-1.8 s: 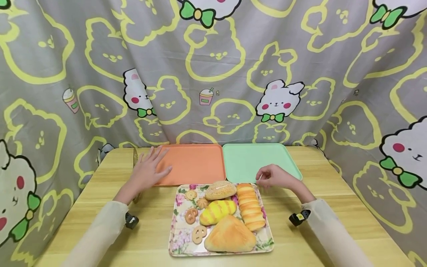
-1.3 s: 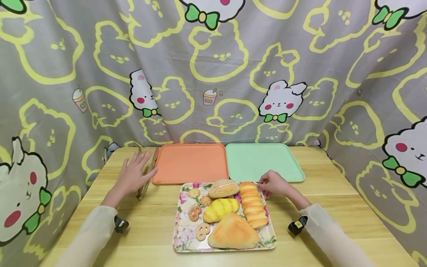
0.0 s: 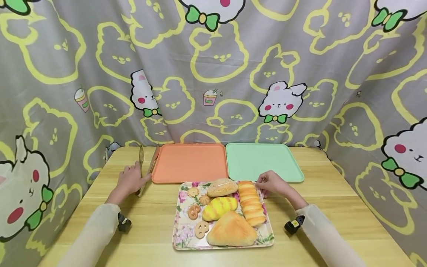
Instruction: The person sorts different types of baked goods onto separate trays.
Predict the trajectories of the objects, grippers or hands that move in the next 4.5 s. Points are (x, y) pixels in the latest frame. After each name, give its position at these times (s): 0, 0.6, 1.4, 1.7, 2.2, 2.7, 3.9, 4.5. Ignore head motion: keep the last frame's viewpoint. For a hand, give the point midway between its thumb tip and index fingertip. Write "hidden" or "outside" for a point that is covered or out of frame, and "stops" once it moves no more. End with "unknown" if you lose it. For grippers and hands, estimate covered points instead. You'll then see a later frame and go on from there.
metal tongs: (145, 167) (144, 164) (147, 150) (168, 154) (184, 169) (196, 177) (200, 177) (194, 155)
oval brown bread roll: (222, 188) (222, 188) (222, 188) (222, 188) (222, 188) (222, 188) (224, 178) (224, 146)
left hand: (143, 169) (139, 174) (146, 161) (166, 166) (182, 177) (188, 183) (191, 182) (189, 160)

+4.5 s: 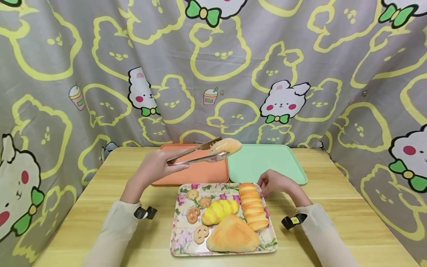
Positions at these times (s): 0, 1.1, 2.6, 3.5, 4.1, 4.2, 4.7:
metal tongs: (195, 154) (158, 150) (154, 151) (191, 171) (196, 196) (196, 198) (199, 199)
oval brown bread roll: (225, 147) (177, 145) (171, 153) stops
left hand: (189, 161) (151, 155) (146, 155) (184, 175) (186, 196) stops

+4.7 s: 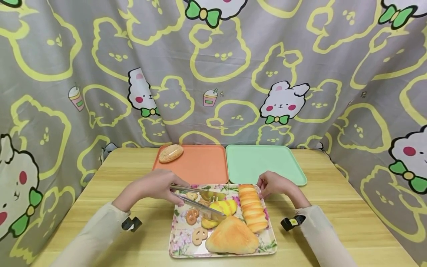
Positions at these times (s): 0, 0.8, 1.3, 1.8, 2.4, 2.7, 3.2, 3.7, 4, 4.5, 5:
metal tongs: (198, 200) (194, 194) (190, 173) (189, 164) (188, 161) (186, 155) (184, 148) (177, 151) (174, 152) (175, 150) (177, 150)
yellow striped croissant: (220, 212) (218, 204) (220, 177) (220, 167) (218, 162) (213, 154) (206, 147) (196, 151) (191, 152) stops
left hand: (187, 199) (184, 196) (179, 178) (178, 170) (178, 165) (175, 159) (176, 152) (170, 153) (166, 153) (167, 153) (170, 153)

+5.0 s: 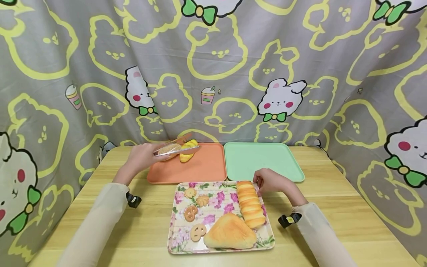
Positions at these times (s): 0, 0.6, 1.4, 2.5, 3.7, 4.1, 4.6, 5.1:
metal tongs: (175, 148) (191, 162) (206, 204) (206, 207) (205, 207) (206, 209) (206, 208) (202, 206)
triangular bread: (230, 233) (230, 233) (230, 233) (230, 233) (227, 230) (227, 230) (226, 229) (224, 224)
left hand: (168, 151) (184, 165) (195, 200) (195, 207) (191, 206) (192, 209) (192, 210) (189, 206)

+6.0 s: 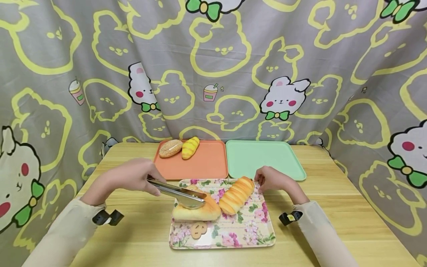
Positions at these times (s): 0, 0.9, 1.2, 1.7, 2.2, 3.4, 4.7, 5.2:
metal tongs: (175, 191) (167, 151) (177, 141) (192, 141) (193, 142) (194, 145) (206, 170) (214, 185)
triangular bread: (198, 208) (195, 156) (203, 145) (215, 145) (213, 146) (210, 150) stops
left hand: (162, 195) (156, 155) (167, 147) (184, 145) (185, 147) (186, 148) (199, 171) (204, 185)

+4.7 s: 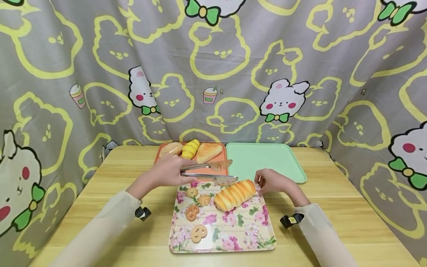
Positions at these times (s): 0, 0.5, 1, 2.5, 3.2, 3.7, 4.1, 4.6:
metal tongs: (206, 172) (213, 187) (214, 188) (212, 194) (207, 183) (194, 168) (185, 163) (181, 166)
long ridged orange loaf: (235, 195) (235, 195) (236, 195) (237, 198) (238, 181) (224, 161) (211, 157) (206, 162)
left hand: (198, 174) (203, 187) (202, 191) (205, 196) (200, 187) (186, 173) (176, 169) (174, 170)

